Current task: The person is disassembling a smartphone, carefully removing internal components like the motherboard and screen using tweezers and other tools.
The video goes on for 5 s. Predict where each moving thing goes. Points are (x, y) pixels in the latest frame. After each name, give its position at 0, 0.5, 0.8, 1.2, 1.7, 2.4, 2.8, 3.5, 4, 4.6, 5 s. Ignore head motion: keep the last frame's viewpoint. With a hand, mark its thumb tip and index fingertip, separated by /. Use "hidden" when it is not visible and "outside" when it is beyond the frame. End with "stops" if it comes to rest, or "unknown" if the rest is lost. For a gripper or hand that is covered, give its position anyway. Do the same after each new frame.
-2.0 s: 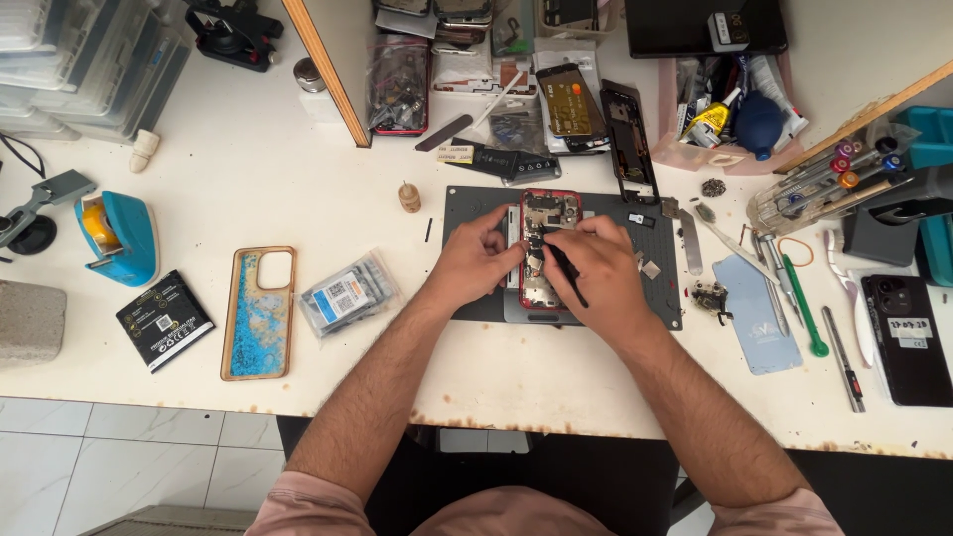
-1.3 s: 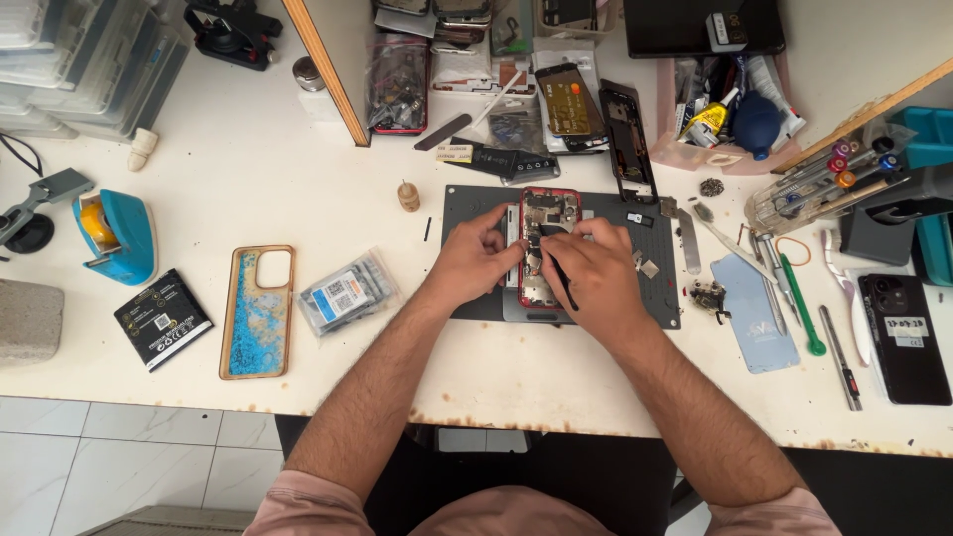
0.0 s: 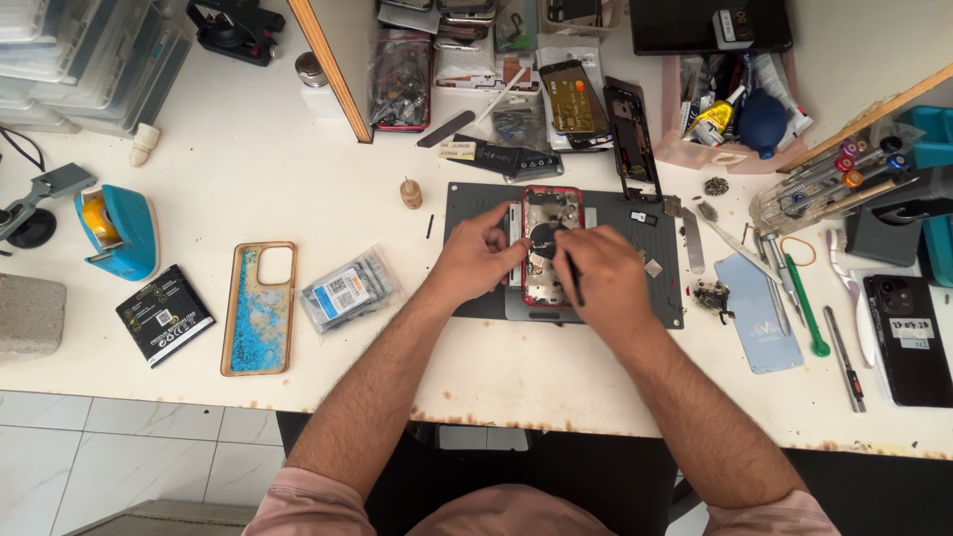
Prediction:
black tweezers: (573, 275) (580, 270) (603, 266) (624, 252) (633, 256) (742, 275) (678, 324) (716, 196) (710, 197) (722, 207) (615, 248)
left hand: (524, 246)/(512, 210) (526, 246)/(512, 210) (521, 240)/(509, 205) (526, 225)/(519, 195) (525, 224)/(527, 222) (513, 225)/(520, 223) stops
right hand: (556, 246)/(553, 245) (557, 251)/(555, 245) (570, 246)/(569, 239) (583, 241)/(585, 228) (588, 232)/(583, 225) (684, 272)/(703, 291) (647, 318)/(668, 344) (691, 218)/(706, 217) (683, 215)/(703, 222) (687, 196)/(690, 217) (590, 231)/(570, 210)

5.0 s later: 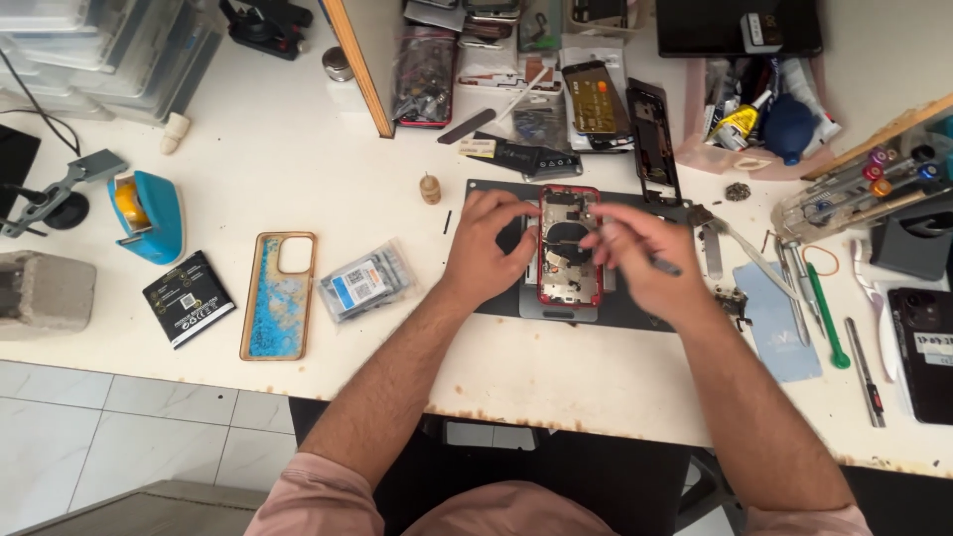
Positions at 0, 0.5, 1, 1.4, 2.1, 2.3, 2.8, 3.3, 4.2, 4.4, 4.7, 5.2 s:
black tweezers: (633, 249) (620, 267) (639, 262) (628, 264) (740, 290) (729, 322) (706, 329) (689, 287) (601, 291) (605, 285) (612, 276) (616, 269)
left hand: (531, 228)/(537, 213) (533, 230)/(538, 216) (534, 233)/(538, 217) (543, 248)/(542, 223) (533, 247)/(544, 224) stops
right hand: (609, 231)/(589, 210) (591, 263)/(588, 250) (612, 267)/(607, 256) (601, 271)/(596, 262) (703, 285)/(698, 271) (704, 319)/(692, 314) (700, 339)/(690, 325) (666, 289)/(671, 279) (590, 292)/(583, 279) (591, 287)/(585, 275) (596, 275)/(588, 262) (600, 273)/(590, 260)

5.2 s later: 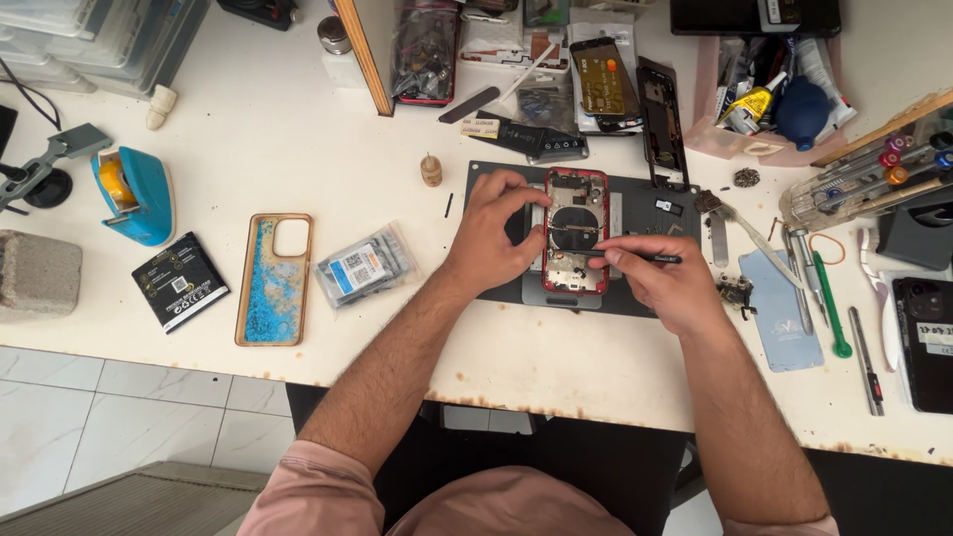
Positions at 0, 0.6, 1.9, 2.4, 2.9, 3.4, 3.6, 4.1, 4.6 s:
black tweezers: (625, 255) (624, 253) (721, 314) (724, 310) (625, 303) (625, 297) (624, 295) (627, 286) (628, 284)
right hand: (608, 258)/(598, 245) (608, 259)/(599, 247) (709, 305)/(695, 302) (705, 310)/(705, 288) (622, 313)/(618, 296) (622, 302)/(618, 288) (624, 302)/(619, 286) (631, 298)/(623, 281) (631, 297)/(623, 279)

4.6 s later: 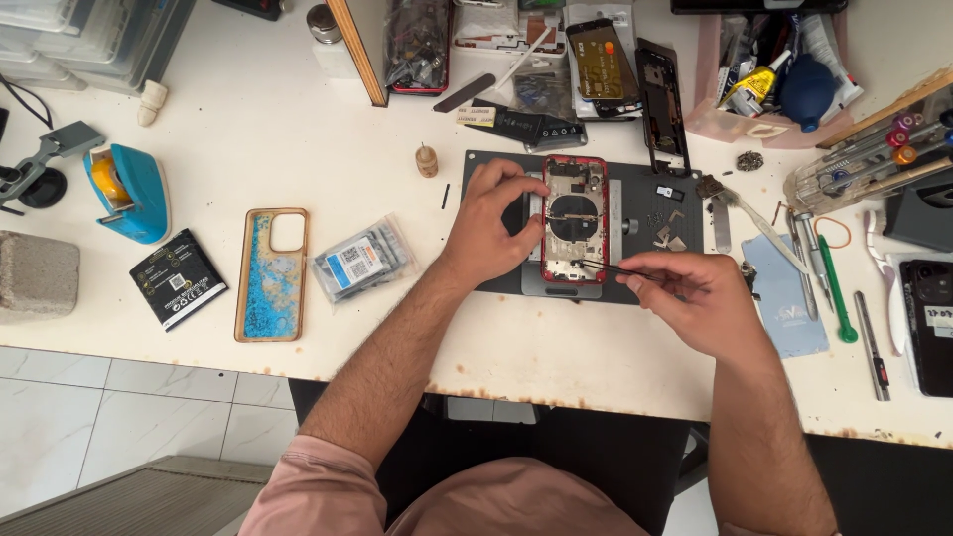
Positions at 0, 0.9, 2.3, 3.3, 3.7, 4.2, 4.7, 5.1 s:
black tweezers: (630, 272) (723, 270) (605, 251) (600, 253) (616, 262) (711, 295) (697, 314) (709, 302)
thin metal strip: (572, 217) (572, 217) (572, 217) (570, 213) (576, 213) (662, 242) (660, 286) hidden
right hand: (633, 286)/(625, 267) (698, 270)/(693, 254) (593, 253)/(587, 238) (593, 250)/(580, 240) (605, 248)/(593, 240) (702, 285)/(695, 279) (684, 316)/(677, 302) (697, 306)/(687, 292)

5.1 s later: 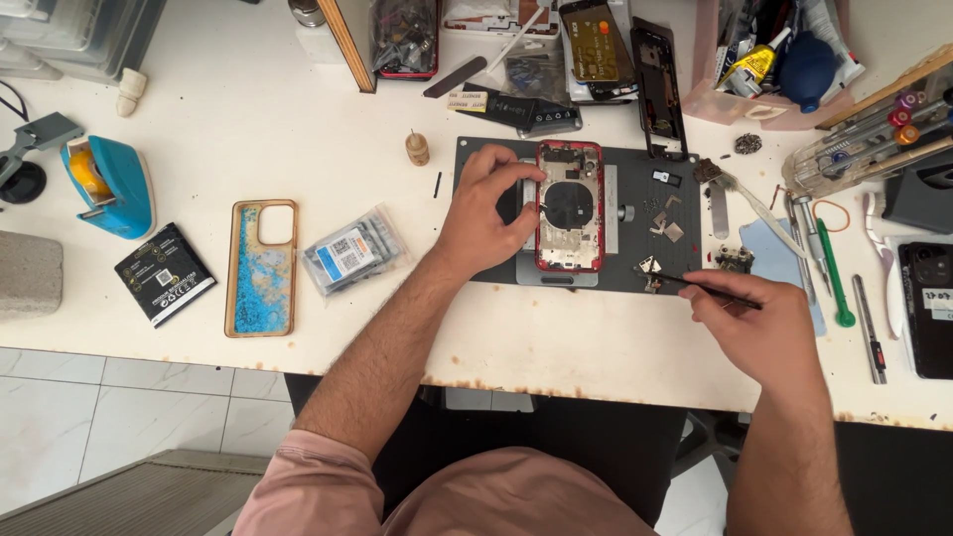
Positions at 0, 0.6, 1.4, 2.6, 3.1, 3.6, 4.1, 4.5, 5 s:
black tweezers: (707, 289) (649, 235) (616, 188) (639, 186) (720, 273) (698, 261) (683, 202) (611, 208) (601, 210)
right hand: (695, 294)/(685, 279) (640, 244)/(642, 228) (613, 188)/(607, 178) (637, 185)/(625, 176) (720, 270)/(711, 266) (687, 265)/(686, 250) (650, 205)/(645, 192) (588, 216)/(581, 201) (584, 220)/(576, 202)

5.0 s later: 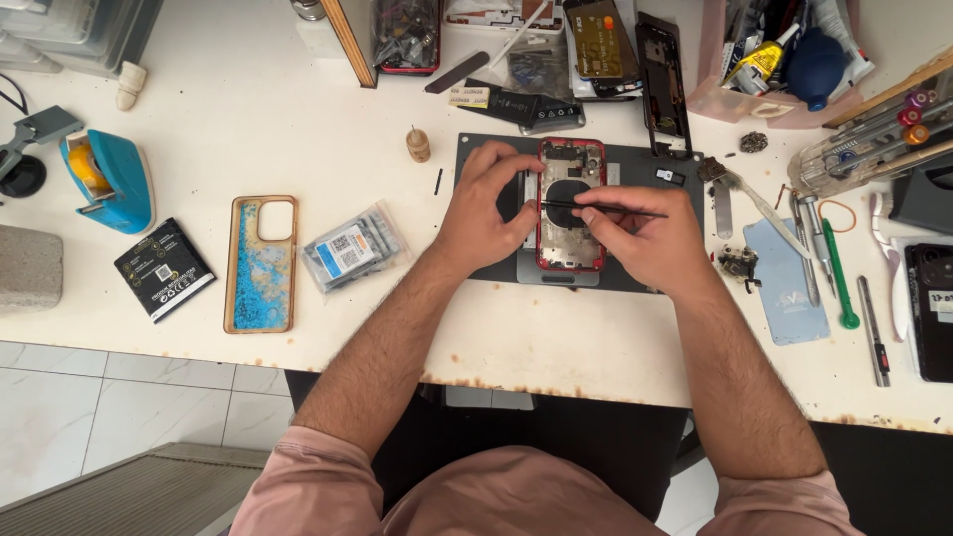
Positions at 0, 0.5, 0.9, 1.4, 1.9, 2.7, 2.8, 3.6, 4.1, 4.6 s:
black tweezers: (603, 207) (617, 202) (705, 220) (708, 277) (721, 281) (723, 288) (722, 287) (754, 289) (760, 272) (663, 239)
left hand: (530, 202)/(542, 168) (530, 202)/(542, 168) (528, 202)/(540, 171) (525, 204)/(539, 172) (526, 203)/(540, 171) (539, 203)/(543, 179) (580, 241)/(586, 234) (651, 282)/(657, 276) (588, 247)/(592, 242) (526, 192)/(515, 170)
right hand: (586, 217)/(578, 199) (597, 209)/(590, 196) (673, 220)/(667, 206) (701, 282)/(686, 271) (703, 285)/(692, 275) (703, 291)/(692, 276) (700, 291)/(693, 275) (724, 289)/(728, 278) (719, 242)/(724, 232) (637, 192)/(619, 194)

